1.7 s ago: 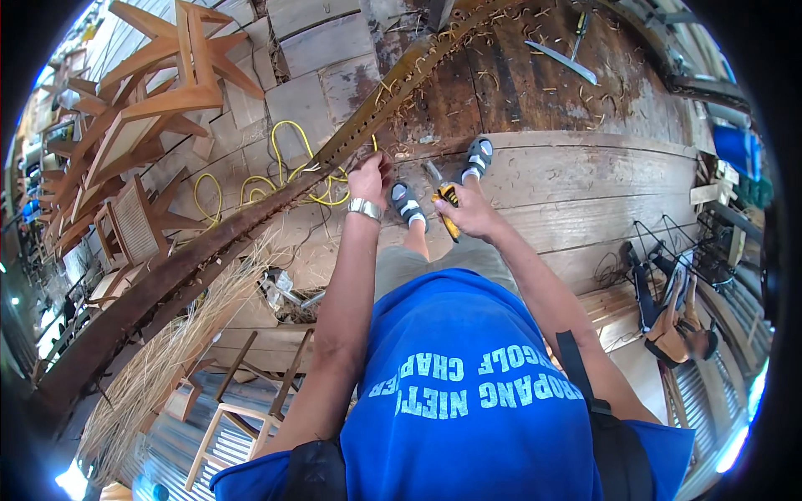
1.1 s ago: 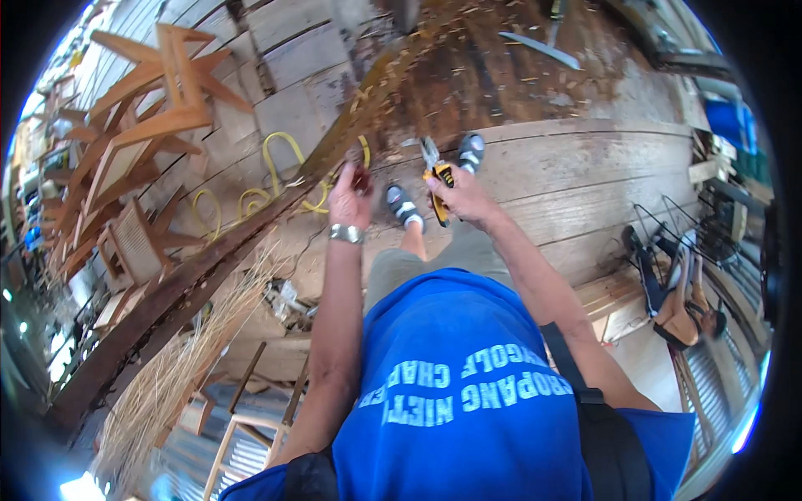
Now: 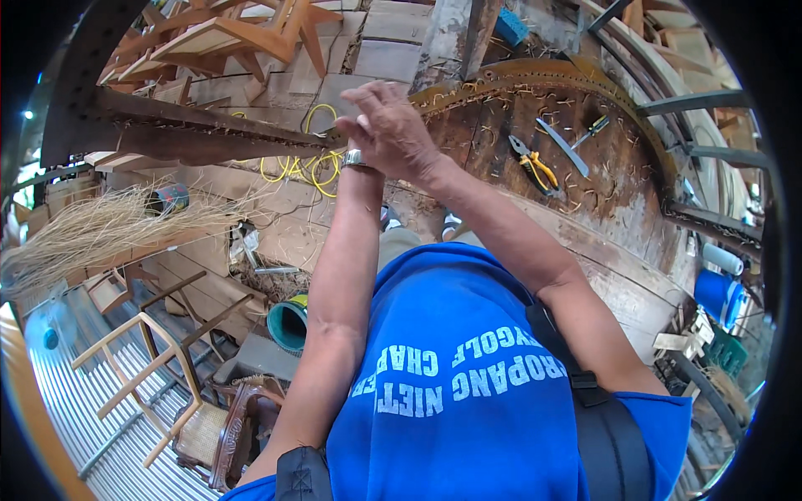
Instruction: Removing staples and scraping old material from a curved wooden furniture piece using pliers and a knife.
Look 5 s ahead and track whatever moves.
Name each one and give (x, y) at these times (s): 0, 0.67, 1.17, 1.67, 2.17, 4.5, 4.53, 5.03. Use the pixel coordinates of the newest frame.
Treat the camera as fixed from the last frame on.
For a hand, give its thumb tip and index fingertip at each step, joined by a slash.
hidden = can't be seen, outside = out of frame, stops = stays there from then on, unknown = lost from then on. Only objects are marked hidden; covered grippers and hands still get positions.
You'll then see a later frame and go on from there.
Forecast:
black and yellow screwdriver: (591, 130) (591, 130) (591, 130) (421, 55) (350, 86) (530, 140) (534, 126) (534, 126)
flat steel knife: (564, 147) (564, 147) (564, 147) (564, 147) (564, 147) (564, 147) (564, 147) (491, 144)
left hand: (365, 104)/(388, 99) (327, 319)/(328, 325) (333, 301)/(333, 309) (209, 120)/(171, 113) (251, 144)/(207, 129) (232, 147)/(216, 126) (231, 147)/(215, 127) (227, 152)/(215, 138)
right hand: (339, 131)/(344, 101) (592, 140)/(597, 150) (594, 131)/(604, 142) (411, 68)/(421, 62) (344, 90)/(363, 74) (544, 153)/(554, 146) (552, 150)/(561, 144) (584, 161)/(589, 158)

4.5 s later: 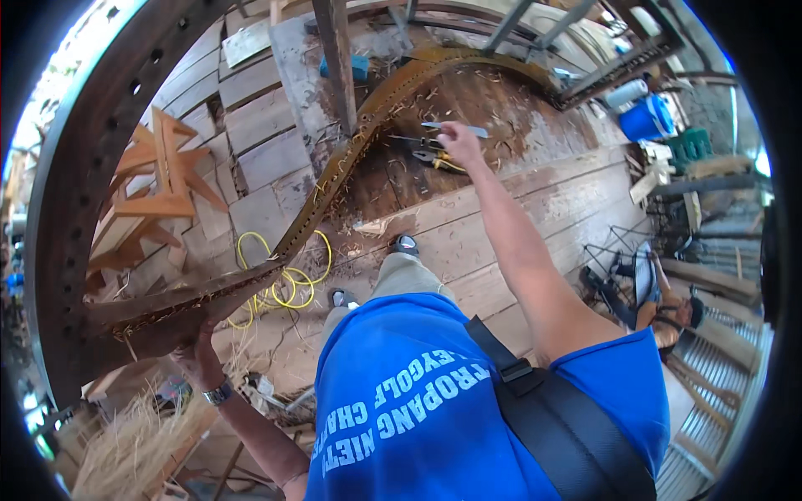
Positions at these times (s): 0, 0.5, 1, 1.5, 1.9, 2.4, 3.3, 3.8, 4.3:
flat steel knife: (456, 128) (404, 171) (336, 234) (304, 251) (304, 248) (285, 247) (320, 243) (312, 247) (312, 251)
left hand: (205, 320)/(179, 312) (206, 326)/(187, 321) (257, 300)/(244, 299) (285, 270)/(276, 259) (291, 263)/(283, 249) (293, 265)/(288, 250) (294, 265)/(286, 251) (291, 267)/(288, 256) (286, 266)/(293, 253)
right hand: (441, 138)/(444, 127) (469, 125)/(470, 119) (357, 235)/(354, 227) (325, 253)/(327, 248) (324, 249)/(325, 244) (300, 247)/(306, 243) (328, 248)/(337, 244) (321, 251)/(327, 247) (321, 253)/(328, 249)

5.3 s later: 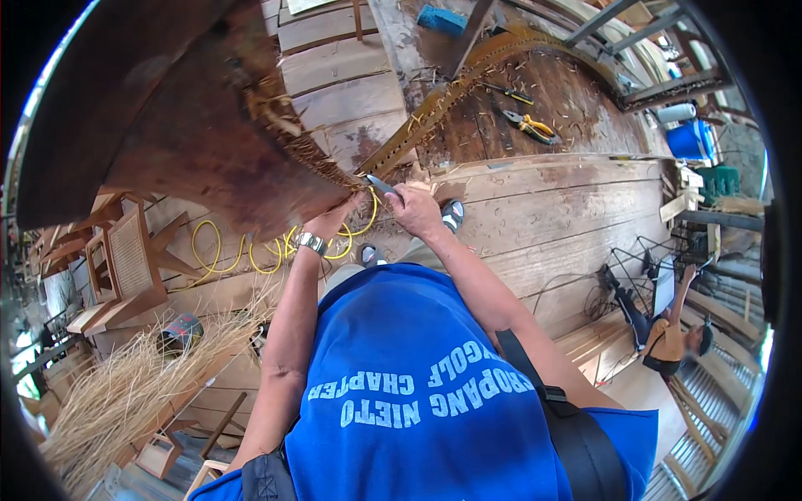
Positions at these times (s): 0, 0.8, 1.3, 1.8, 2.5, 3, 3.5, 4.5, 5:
yellow and black pliers: (529, 125) (529, 125) (529, 125) (529, 125) (517, 118) (464, 161) (449, 168) (439, 161) (442, 158)
flat steel knife: (383, 187) (428, 149) (454, 133) (535, 91) (554, 96) stops
left hand: (353, 202)/(360, 194) (353, 199)/(345, 193) (360, 216)/(341, 215) (428, 149)/(411, 138) (456, 169)/(446, 164) (400, 147)/(402, 159) (415, 155)/(416, 163) (423, 165)/(420, 166) (425, 170)/(422, 167)
right hand: (387, 194)/(394, 193) (431, 156)/(434, 155) (462, 139)/(464, 144) (536, 97)/(536, 93) (511, 132)/(516, 128) (454, 177)/(460, 176) (441, 185)/(446, 182) (431, 177)/(433, 173) (433, 173)/(431, 172)

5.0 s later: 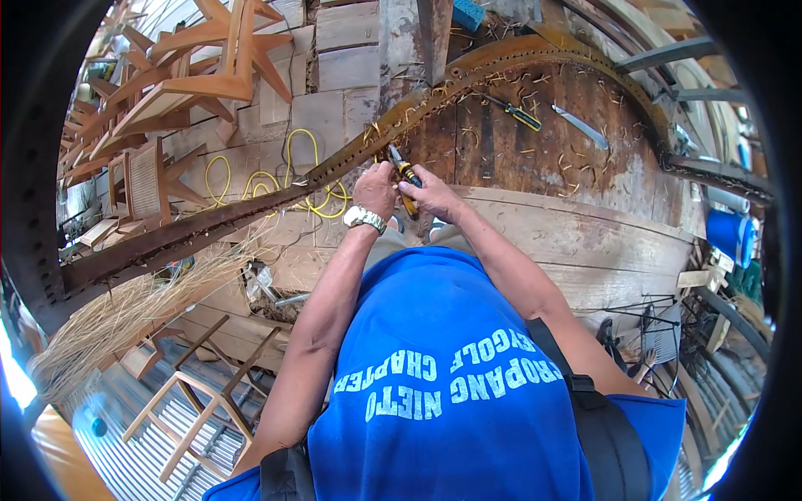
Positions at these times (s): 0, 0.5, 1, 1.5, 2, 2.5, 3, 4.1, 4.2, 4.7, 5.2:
yellow and black pliers: (405, 173) (401, 172) (405, 167) (408, 166) (502, 208) (447, 224) (478, 219) (414, 169) stops
left hand: (392, 177)/(391, 172) (390, 176)/(390, 174) (392, 170)/(389, 170) (366, 162)/(365, 127) (386, 165)/(367, 135) (371, 173)/(363, 167) (393, 133)/(401, 138) (369, 175)/(373, 179) (350, 194)/(344, 196) (359, 159)/(346, 149) (365, 142)/(350, 136)
right hand: (398, 183)/(401, 179) (400, 188)/(408, 180) (403, 178)/(408, 183) (417, 181)/(427, 184) (491, 221)/(491, 227) (444, 239)/(439, 236) (475, 229)/(470, 225) (409, 181)/(411, 181) (406, 183)/(408, 183) stops

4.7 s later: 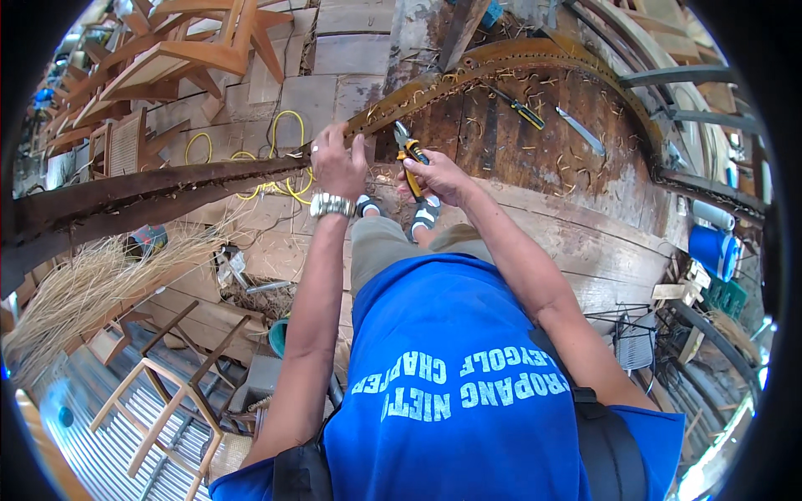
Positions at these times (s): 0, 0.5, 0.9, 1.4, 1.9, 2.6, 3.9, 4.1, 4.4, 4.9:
yellow and black pliers: (410, 152) (407, 152) (409, 152) (405, 190) (397, 201) (410, 155) (411, 157) (409, 157) (407, 156) (402, 155)
left hand: (358, 137)/(346, 126) (364, 122)/(347, 116) (371, 126)/(351, 120) (373, 133)/(348, 113) (350, 163)/(351, 165) (378, 136)/(382, 141) stops
right hand: (405, 160)/(405, 165) (401, 162)/(400, 166) (401, 158)/(403, 166) (399, 211)/(403, 214) (393, 211)/(391, 212) (402, 164)/(406, 166) (405, 169)/(408, 160) (403, 170)/(406, 162) (403, 169)/(408, 155) (400, 170)/(405, 149)

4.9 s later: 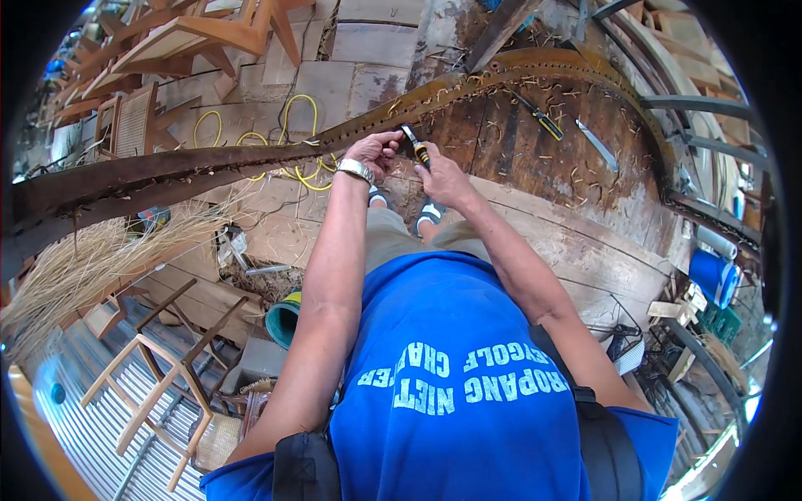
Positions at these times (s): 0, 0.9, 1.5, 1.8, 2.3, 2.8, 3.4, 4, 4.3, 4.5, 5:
yellow and black pliers: (420, 150) (418, 148) (472, 217) (446, 205) (422, 165) (414, 157) (418, 150) (469, 270) (450, 244) (437, 233) (439, 229)
left hand: (400, 131)/(397, 134) (389, 96)/(378, 110) (385, 107)/(380, 107) (408, 163)/(403, 158) (379, 147)/(380, 148) (400, 143)/(398, 139) (379, 112)/(376, 107) (386, 113)/(383, 102) (422, 190)/(421, 173) (404, 176)/(407, 167) (397, 155)/(394, 157)
right hand: (416, 166)/(423, 145) (409, 162)/(412, 163) (461, 228)/(462, 230) (440, 213)/(442, 215) (413, 176)/(414, 179) (405, 169)/(409, 172) (406, 165)/(411, 177) (462, 272)/(459, 275) (444, 250)/(443, 258) (436, 242)/(432, 249) (436, 236)/(431, 242)

